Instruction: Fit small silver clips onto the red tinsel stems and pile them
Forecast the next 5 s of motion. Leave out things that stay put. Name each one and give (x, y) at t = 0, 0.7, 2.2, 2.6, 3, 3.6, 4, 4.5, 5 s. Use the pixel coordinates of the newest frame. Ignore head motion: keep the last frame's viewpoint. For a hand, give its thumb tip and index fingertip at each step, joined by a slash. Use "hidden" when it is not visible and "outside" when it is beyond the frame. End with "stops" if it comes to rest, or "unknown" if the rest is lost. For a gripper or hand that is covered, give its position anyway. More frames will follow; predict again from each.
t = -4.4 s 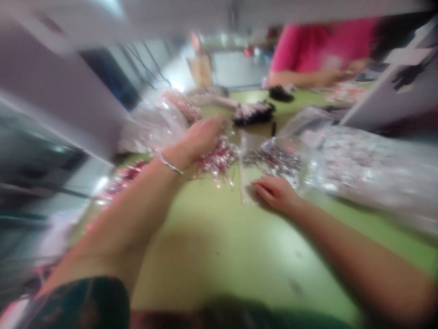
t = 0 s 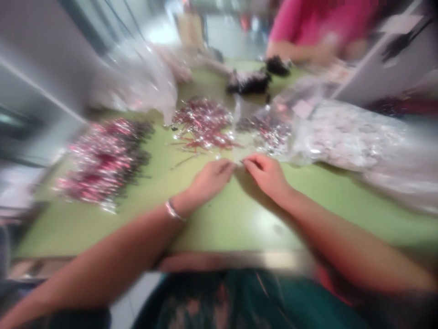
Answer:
red tinsel stem with silver ends: (229, 167) (228, 173) (230, 171) (235, 172) (235, 170) (239, 179) (229, 218) stops
red tinsel stem with silver ends: hidden hidden hidden hidden hidden hidden hidden (212, 164) (205, 148)
left hand: (234, 167)/(233, 174) (236, 173)/(234, 180) (236, 175)/(234, 182) (235, 174)/(233, 183) (236, 175)/(233, 186) (232, 184)/(229, 186) (193, 159)/(190, 154) (214, 168)/(216, 169) (208, 145)/(207, 149)
right hand: (246, 163)/(243, 167) (244, 172)/(241, 176) (245, 173)/(240, 169) (247, 168)/(251, 169) (242, 171)/(243, 175) (239, 180)/(241, 187) (263, 156)/(261, 158) (261, 157)/(259, 158) (247, 170)/(246, 173)

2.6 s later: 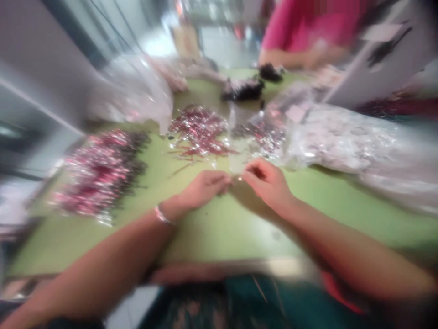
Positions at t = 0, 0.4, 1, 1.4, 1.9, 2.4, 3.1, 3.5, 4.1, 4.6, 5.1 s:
red tinsel stem with silver ends: (227, 182) (227, 180) (233, 187) (224, 228) stops
red tinsel stem with silver ends: hidden hidden hidden hidden (208, 172) (200, 157) (222, 176) (225, 187) (226, 227) stops
red tinsel stem with silver ends: hidden hidden hidden hidden hidden hidden hidden hidden (209, 170) (202, 152) (187, 148)
left hand: (231, 180)/(230, 189) (232, 181)/(229, 192) (229, 190)/(226, 192) (190, 167)/(186, 162) (210, 175)/(213, 176) (204, 153)/(202, 156) (228, 177)/(227, 183) (229, 188)/(233, 188) (208, 172)/(211, 174) (205, 151)/(204, 154) (195, 144)/(194, 151)
right hand: (242, 174)/(246, 176) (237, 178)/(239, 182) (235, 187)/(238, 194) (259, 161)/(257, 163) (257, 162)/(255, 163) (244, 175)/(243, 178) (236, 175)/(234, 178) (238, 185)/(240, 192) (248, 173)/(249, 181) (255, 158)/(254, 159) (248, 166)/(244, 166)

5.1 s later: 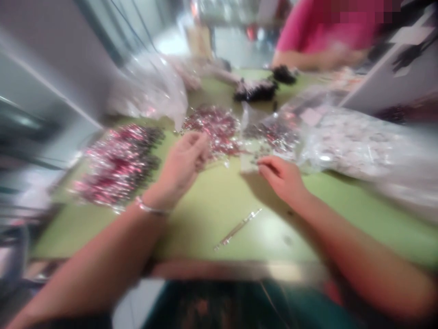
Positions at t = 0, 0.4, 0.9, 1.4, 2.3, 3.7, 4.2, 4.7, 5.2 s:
red tinsel stem with silver ends: (203, 146) (236, 177) (237, 178) (238, 180) (235, 192) (237, 210) stops
red tinsel stem with silver ends: hidden hidden hidden hidden hidden (238, 181) (242, 190) (232, 207) (232, 207)
left hand: (211, 142)/(210, 149) (243, 177)/(240, 184) (243, 179)/(239, 184) (242, 180)/(239, 186) (235, 176)/(231, 176) (238, 183)/(236, 189) (241, 196)/(237, 198) (207, 158)/(213, 152) (216, 155)/(217, 158)
right hand: (261, 168)/(256, 167) (251, 177)/(249, 181) (252, 179)/(249, 182) (253, 181)/(251, 185) (247, 193)/(248, 200) (247, 182)/(245, 188) (248, 192)/(252, 202) (249, 184)/(263, 198) (269, 163)/(274, 175)

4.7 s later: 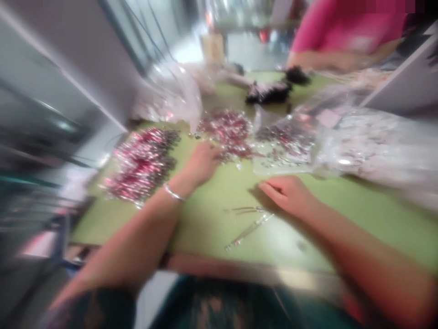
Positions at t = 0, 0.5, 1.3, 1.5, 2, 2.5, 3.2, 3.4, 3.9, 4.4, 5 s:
red tinsel stem with silver ends: hidden hidden (221, 150) (215, 151) (221, 159) (230, 162) (243, 180) (249, 190) (243, 209) (248, 218) (248, 218)
red tinsel stem with silver ends: hidden hidden hidden hidden hidden hidden hidden hidden hidden (236, 168) (246, 176)
left hand: (219, 159)/(225, 153) (228, 157)/(228, 159) (226, 146)/(226, 153) (220, 152)/(220, 151) (227, 160)/(228, 161) (240, 161)/(236, 169) (242, 177)/(245, 181) (247, 187)/(248, 190) (252, 195)/(247, 199) (241, 166)/(244, 175) (250, 177)/(250, 186)
right hand: (261, 185)/(275, 200) (281, 164)/(286, 177) (278, 163)/(275, 166) (276, 164)/(272, 166) (274, 165)/(272, 167) (268, 166)/(264, 167) (259, 184)/(258, 190) (259, 193)/(263, 201) (272, 167)/(268, 174) (273, 165)/(273, 166) (273, 165)/(270, 166)

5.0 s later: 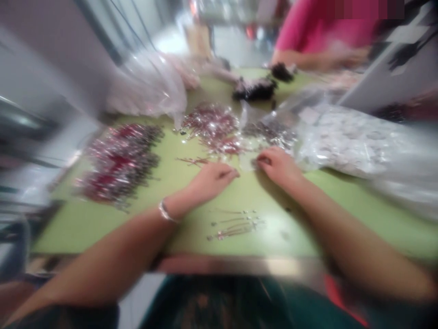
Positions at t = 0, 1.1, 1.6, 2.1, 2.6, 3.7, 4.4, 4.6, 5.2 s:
red tinsel stem with silver ends: (231, 172) (237, 186) (224, 203) stops
red tinsel stem with silver ends: hidden hidden hidden (206, 147) (233, 174) (231, 173) (222, 199) stops
left hand: (237, 173)/(237, 181) (235, 192)/(234, 194) (210, 158)/(210, 163) (211, 151)/(212, 139) (237, 175)/(234, 178) (236, 173)/(234, 182) (223, 169)/(211, 173) (212, 169)/(211, 174) (215, 168)/(215, 174)
right hand: (259, 161)/(257, 162) (245, 187)/(252, 195) (261, 163)/(260, 172) (267, 157)/(263, 156) (260, 159)/(259, 158) (249, 174)/(244, 177) (247, 181)/(254, 191) (282, 151)/(282, 159) (270, 159)/(268, 160)

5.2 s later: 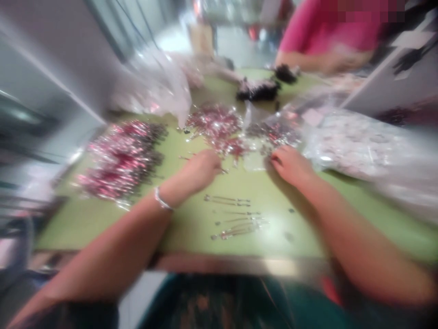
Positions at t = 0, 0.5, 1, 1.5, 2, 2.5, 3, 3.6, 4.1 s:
red tinsel stem with silver ends: (219, 164) (214, 146) (237, 172) (239, 172) (240, 178) (234, 196) (226, 216) stops
red tinsel stem with silver ends: hidden hidden hidden hidden hidden hidden (221, 160) (207, 143) (212, 153)
left hand: (218, 168)/(218, 173) (218, 149)/(221, 144) (240, 172)/(239, 181) (241, 175)/(236, 186) (236, 177)/(243, 179) (229, 159)/(234, 160) (225, 168)/(223, 173) (213, 144)/(209, 141) (215, 158)/(215, 158)
right hand: (273, 160)/(271, 160) (271, 160)/(272, 163) (251, 173)/(249, 176) (255, 172)/(251, 175) (253, 180)/(253, 186) (250, 189)/(250, 196) (282, 159)/(282, 162) (269, 163)/(264, 163) (266, 168)/(260, 166)

